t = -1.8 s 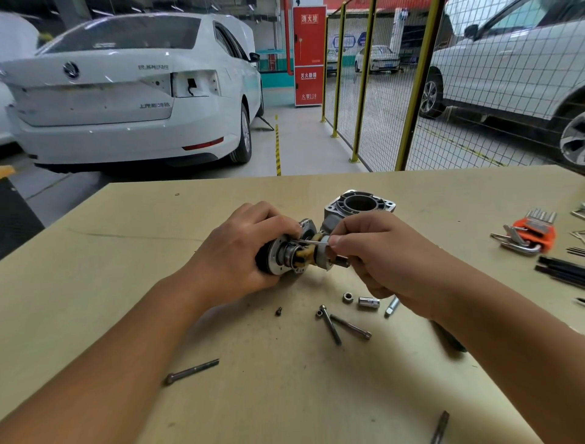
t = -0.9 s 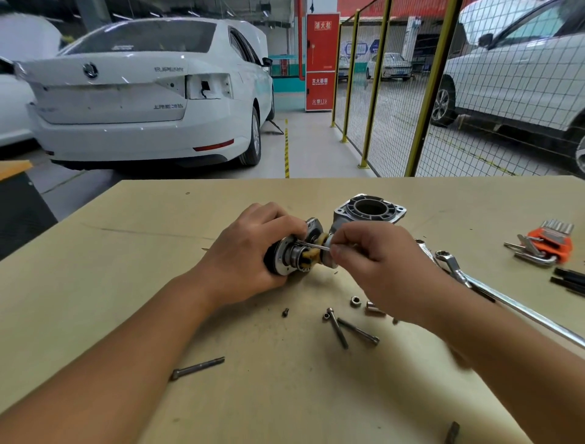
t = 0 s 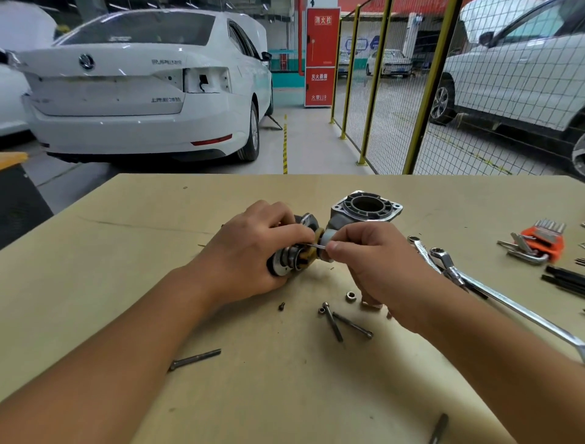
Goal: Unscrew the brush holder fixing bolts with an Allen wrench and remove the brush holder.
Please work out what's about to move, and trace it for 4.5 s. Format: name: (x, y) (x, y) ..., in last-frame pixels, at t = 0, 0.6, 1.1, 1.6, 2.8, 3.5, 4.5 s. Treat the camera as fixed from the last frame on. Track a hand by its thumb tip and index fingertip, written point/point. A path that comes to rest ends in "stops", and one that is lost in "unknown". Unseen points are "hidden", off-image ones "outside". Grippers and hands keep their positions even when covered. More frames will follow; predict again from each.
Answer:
long silver Allen wrench: (321, 247) (285, 363) (295, 308) (320, 307) (318, 222) (312, 229) (318, 219)
left hand: (299, 265)/(313, 238) (307, 272)/(309, 244) (299, 271)/(307, 236) (298, 268)/(294, 235) (303, 252)/(298, 250) (295, 252)/(311, 250) (281, 241)/(293, 240)
right hand: (330, 245)/(324, 260) (273, 308)/(304, 308) (293, 353)/(286, 348) (359, 318)/(357, 319) (308, 252)/(310, 259) (298, 260)/(301, 256) (306, 248)/(323, 266)

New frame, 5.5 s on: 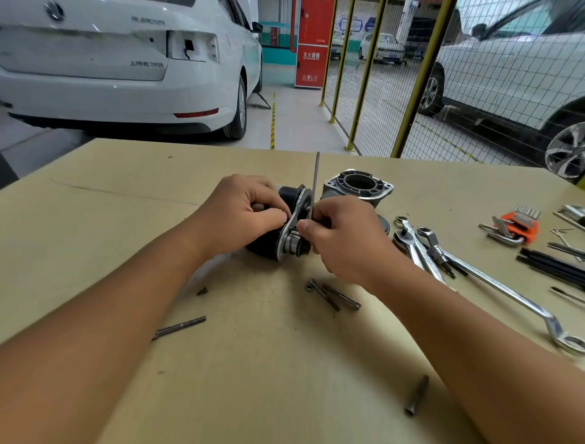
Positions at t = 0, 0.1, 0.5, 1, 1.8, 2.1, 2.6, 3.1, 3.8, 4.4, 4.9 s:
black starter motor assembly: (282, 219) (281, 219) (285, 216) (286, 213) (281, 217) (281, 217) (282, 217) (278, 217) (271, 225) (271, 214) (274, 212)
long silver Allen wrench: (314, 190) (313, 190) (316, 192) (328, 191) (313, 192) (314, 193) (315, 191) (311, 200) (301, 208) (281, 244) (278, 238)
left hand: (283, 214)/(293, 216) (283, 215)/(294, 216) (289, 216)/(290, 222) (302, 224)/(289, 222) (288, 228)/(286, 225) (289, 228)/(285, 225) (289, 228)/(286, 225) (280, 222)/(288, 220) (311, 167)/(313, 183) (277, 257)/(254, 256) (253, 255)/(275, 235)
right hand: (300, 217)/(312, 238) (297, 217)/(311, 240) (299, 218)/(313, 238) (309, 214)/(318, 237) (294, 221)/(305, 238) (293, 220)/(301, 238) (292, 220)/(304, 238) (289, 226)/(309, 241) (286, 233)/(296, 223) (273, 259)/(276, 199) (292, 234)/(295, 230)

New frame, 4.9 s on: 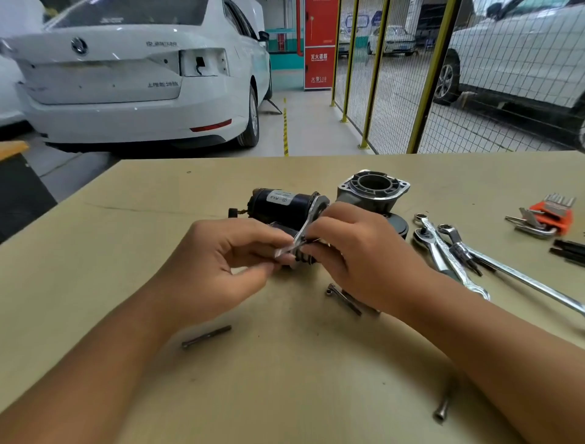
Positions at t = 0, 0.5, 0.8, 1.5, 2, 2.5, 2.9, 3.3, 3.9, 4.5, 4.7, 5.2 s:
long silver Allen wrench: (294, 246) (340, 204) (337, 205) (331, 200) (332, 198) (325, 197) (330, 198) (330, 198) (330, 200) (337, 208) (333, 204) (332, 207)
silver L-shaped Allen wrench: hidden hidden hidden hidden (133, 323) (165, 296) (215, 266) (216, 288) hidden hidden hidden hidden
left hand: (271, 265)/(290, 244) (294, 242)/(302, 224) (297, 258)/(308, 235) (299, 259)/(310, 231) (176, 267)/(163, 251) (186, 264)/(192, 253) (207, 245)/(209, 241) (279, 260)/(287, 229) (298, 263)/(309, 220) (292, 265)/(308, 232) stops
right hand: (307, 241)/(311, 237) (326, 223)/(333, 230) (323, 220)/(331, 230) (317, 218)/(322, 225) (319, 216)/(323, 223) (314, 223)/(317, 223) (316, 228)/(322, 224) (314, 227)/(324, 226) (312, 221)/(323, 225) (317, 222)/(328, 227) (316, 222)/(321, 226) (313, 220)/(318, 225)

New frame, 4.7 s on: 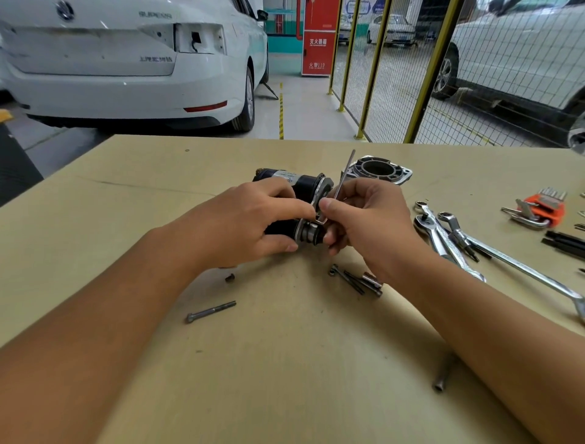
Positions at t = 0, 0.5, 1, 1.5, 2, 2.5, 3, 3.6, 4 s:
left hand: (295, 243)/(313, 210) (294, 244)/(315, 209) (295, 244)/(316, 209) (294, 246)/(305, 208) (295, 244)/(310, 200) (299, 232)/(315, 211) (300, 244)/(314, 215) stops
right hand: (322, 203)/(327, 207) (320, 201)/(324, 206) (320, 199)/(325, 203) (322, 200)/(331, 206) (318, 200)/(325, 202) (328, 195)/(332, 202) (333, 210)/(334, 202) (322, 207)/(326, 203) (324, 205)/(328, 203)

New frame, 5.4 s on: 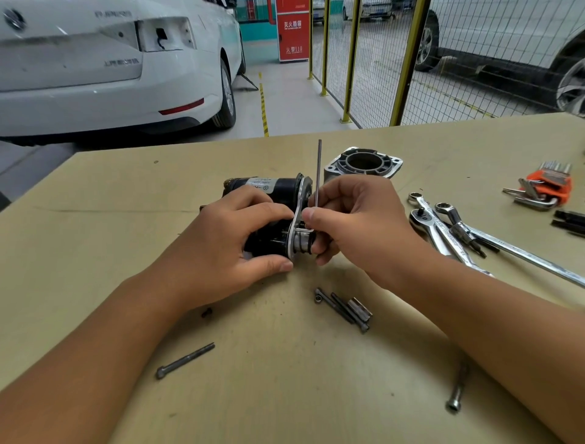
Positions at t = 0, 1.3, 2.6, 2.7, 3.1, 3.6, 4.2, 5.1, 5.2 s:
long silver Allen wrench: (317, 183) (323, 181) (322, 192) (322, 188) (323, 259) (355, 188) (347, 187) (328, 181) (328, 181)
left hand: (291, 268)/(292, 218) (291, 269)/(293, 220) (289, 266)/(291, 214) (288, 266)/(293, 205) (290, 263)/(301, 209) (288, 263)/(296, 205) (297, 263)/(299, 223) (294, 263)/(303, 215) (294, 264)/(304, 216)
right hand: (304, 214)/(311, 210) (308, 211)/(314, 209) (307, 217)/(321, 216) (307, 218)/(319, 217) (308, 248)/(312, 250) (329, 206)/(335, 193) (327, 212)/(321, 207) (308, 219)/(316, 214) (306, 219)/(315, 213)

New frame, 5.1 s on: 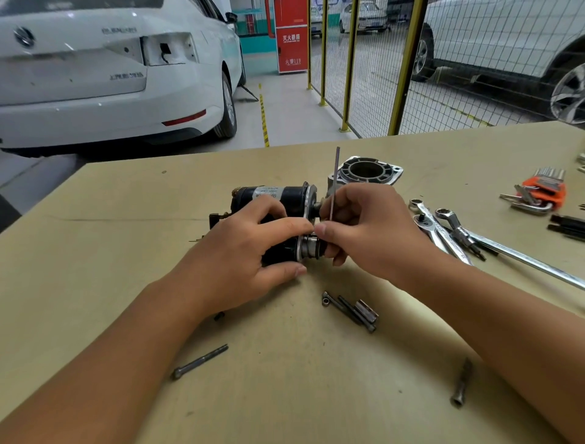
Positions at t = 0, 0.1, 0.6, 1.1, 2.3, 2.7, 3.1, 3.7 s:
long silver Allen wrench: (334, 189) (333, 190) (330, 193) (331, 191) (325, 188) (322, 187) (314, 232) (312, 285)
right hand: (315, 226)/(322, 221) (313, 226)/(322, 220) (312, 231)/(322, 222) (312, 228)/(322, 221) (307, 222)/(318, 216) (307, 224)/(320, 220) (312, 235)/(331, 235) (315, 266)/(320, 264)

